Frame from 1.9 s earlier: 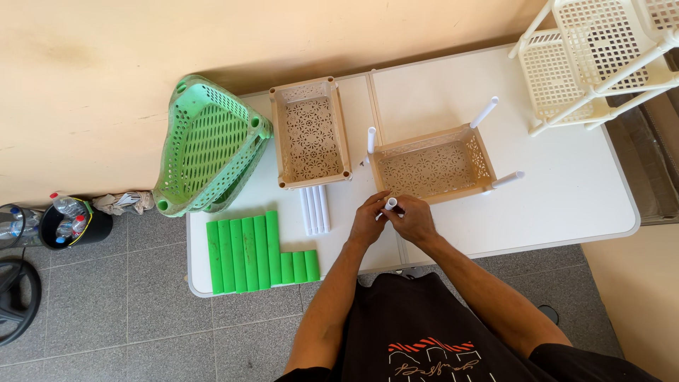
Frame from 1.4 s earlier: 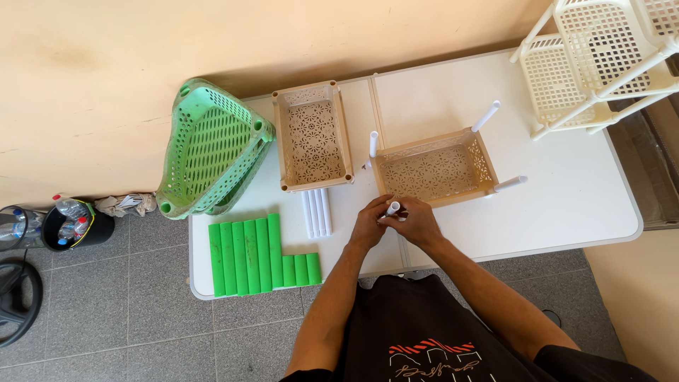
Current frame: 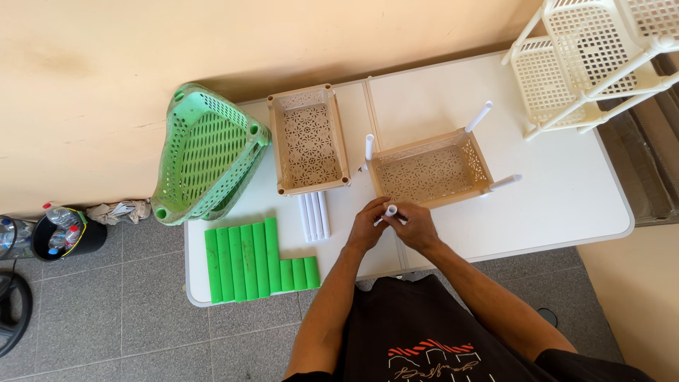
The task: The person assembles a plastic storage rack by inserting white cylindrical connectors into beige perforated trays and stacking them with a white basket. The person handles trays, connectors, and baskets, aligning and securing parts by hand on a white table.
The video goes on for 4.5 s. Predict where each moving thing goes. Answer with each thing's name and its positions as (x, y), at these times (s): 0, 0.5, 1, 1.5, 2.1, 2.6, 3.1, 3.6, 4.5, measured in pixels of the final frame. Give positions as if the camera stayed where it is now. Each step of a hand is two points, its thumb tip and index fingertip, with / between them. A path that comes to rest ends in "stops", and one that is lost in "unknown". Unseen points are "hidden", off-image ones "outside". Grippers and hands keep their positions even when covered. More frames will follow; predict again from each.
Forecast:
white connector tube: (390, 212) (403, 197) (386, 199) (341, 222) (337, 213) (328, 215) stops
left hand: (391, 220)/(393, 206) (402, 227)/(384, 200) (385, 226)/(382, 217) (350, 248)/(340, 237) (356, 257)/(347, 240) (425, 226)/(425, 218) (478, 201)/(485, 180) (479, 194)/(483, 186) (481, 197)/(480, 186)
right hand: (385, 216)/(387, 208) (398, 211)/(393, 193) (388, 215)/(385, 196) (341, 225)/(347, 219) (336, 215)/(344, 206) (420, 203)/(425, 195) (484, 189)/(496, 186) (480, 185)/(492, 184) (483, 192)/(482, 177)

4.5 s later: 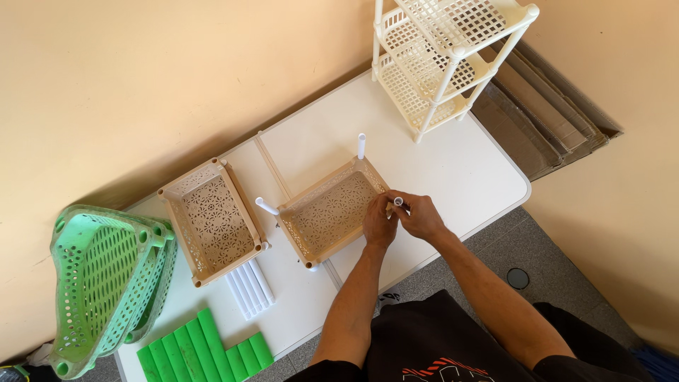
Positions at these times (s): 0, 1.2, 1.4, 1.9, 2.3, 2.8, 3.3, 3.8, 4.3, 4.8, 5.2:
white connector tube: (398, 202) (302, 233) (271, 254) (261, 277) (271, 268) (270, 268) (263, 272) stops
white connector tube: (266, 206) (266, 206) (266, 206) (266, 206) (266, 206) (266, 206) (266, 206) (261, 193) (261, 191) (262, 189) (257, 201)
left hand: (398, 209)/(393, 199) (320, 252)/(311, 246) (294, 269)/(285, 264) (280, 298)/(273, 292) (292, 300)/(284, 290) (292, 294)/(284, 284) (290, 220)/(272, 208) (277, 197)/(284, 192) (286, 196)/(277, 195) (287, 196)/(274, 197) (282, 218)/(271, 213)
right hand: (394, 207)/(389, 193) (313, 241)/(305, 222) (285, 259)/(275, 240) (267, 272)/(271, 265) (271, 267)/(278, 257) (268, 268)/(277, 255) (273, 204)/(284, 191) (264, 200)/(276, 194) (268, 197)/(275, 193) (262, 199)/(267, 185) (271, 203)/(272, 191)

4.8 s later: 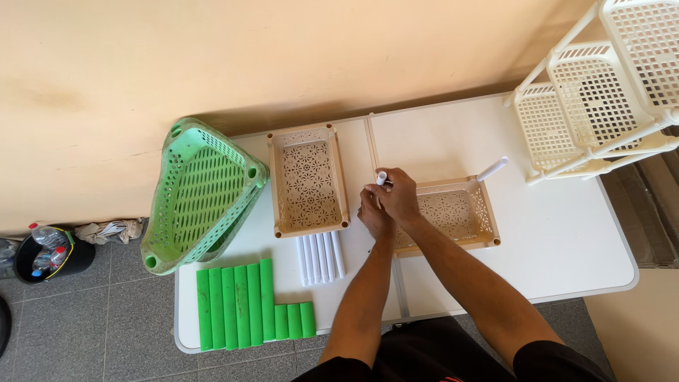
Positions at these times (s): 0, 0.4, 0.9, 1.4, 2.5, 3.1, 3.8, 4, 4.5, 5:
white connector tube: (381, 178) (391, 192) (358, 241) (351, 250) (339, 257) stops
white connector tube: (492, 170) (492, 170) (492, 170) (492, 170) (492, 170) (492, 170) (487, 171) (486, 173) (490, 172) (423, 215)
left hand: (388, 191)/(375, 187) (392, 215)/(382, 206) (365, 268)/(357, 261) (366, 297)/(357, 277) (402, 265)/(398, 253) (470, 194)/(469, 183) (475, 182)/(476, 177) (476, 183)/(473, 179) (486, 187)/(479, 181) (418, 244)/(410, 235)
right hand: (369, 186)/(378, 174) (391, 197)/(395, 185) (361, 249)/(362, 235) (351, 252)/(357, 245) (388, 231)/(389, 222) (488, 191)/(498, 190) (479, 170)/(488, 175) (480, 172)/(487, 170) (487, 177)/(490, 164) (421, 224)/(421, 204)

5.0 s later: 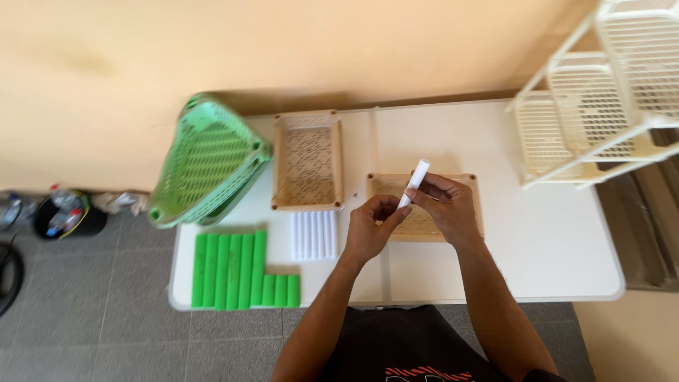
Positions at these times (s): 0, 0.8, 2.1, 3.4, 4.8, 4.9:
beige perforated tray: (424, 208) (424, 208) (424, 208) (426, 198) (439, 207) (439, 207)
white connector tube: (413, 185) (338, 233) (338, 227) stops
left hand: (406, 211)/(400, 205) (349, 265)/(340, 250) (364, 266)/(360, 255) (366, 203)/(364, 196) (339, 202)/(344, 192) (339, 201)/(344, 191)
right hand: (410, 193)/(413, 176) (341, 235)/(347, 229) (340, 229)/(350, 218) (488, 205)/(493, 200) (533, 215)/(525, 206) (534, 215)/(524, 209)

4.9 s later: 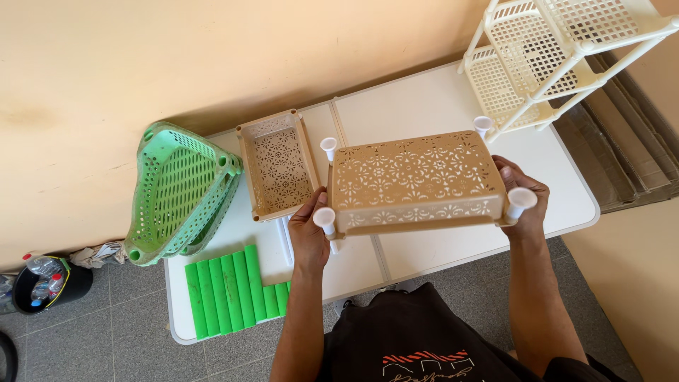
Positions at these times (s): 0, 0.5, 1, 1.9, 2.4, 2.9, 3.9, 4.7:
beige perforated tray: (416, 183) (413, 189) (417, 204) (407, 213) stops
short white plastic foot: (326, 221) (335, 247) (358, 258) (364, 256) (365, 255) (369, 258) (365, 253) (318, 264)
short white plastic foot: (329, 147) (327, 146) (342, 173) (349, 195) stops
left hand: (320, 198)/(323, 188) (324, 201)/(326, 190) (345, 217)/(345, 210) (355, 227)/(352, 225) (354, 233)/(349, 223) (372, 266)/(365, 251) (368, 265)/(365, 249) (316, 273)/(310, 265)
right hand: (506, 170)/(496, 167) (503, 175)/(496, 170) (487, 186)/(483, 181) (455, 195)/(453, 199) (451, 193)/(460, 185) (365, 265)/(369, 247) (365, 264)/(361, 252) (320, 273)/(316, 261)

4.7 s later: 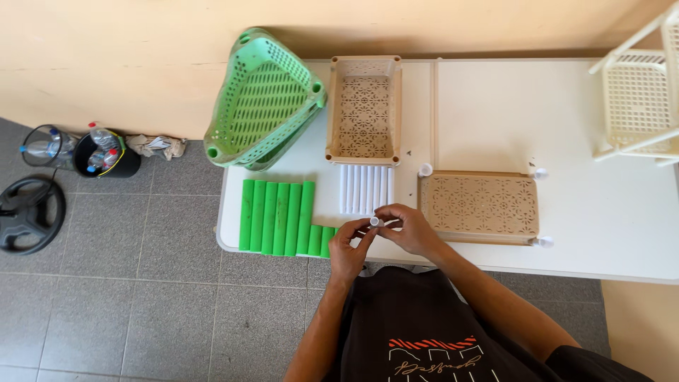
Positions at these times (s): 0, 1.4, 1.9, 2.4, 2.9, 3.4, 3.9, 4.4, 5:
short white plastic foot: (376, 222) (359, 224) stops
short white plastic foot: (425, 170) (425, 170) (425, 170) (423, 173) (424, 171) (445, 164) (426, 190) (380, 231) (369, 228)
left hand: (374, 230)/(370, 220) (356, 232)/(353, 219) (412, 204)/(408, 195) (416, 183)/(416, 171) (416, 182)/(417, 169) (438, 174)/(434, 162) (421, 195)/(418, 179) (378, 248)/(369, 234) (380, 252)/(370, 235)
right hand: (377, 231)/(375, 219) (371, 227)/(372, 214) (436, 202)/(443, 192) (418, 179)/(431, 170) (422, 175)/(428, 166) (451, 166)/(448, 152) (422, 202)/(419, 186) (377, 239)/(377, 229) (370, 233)/(371, 223)

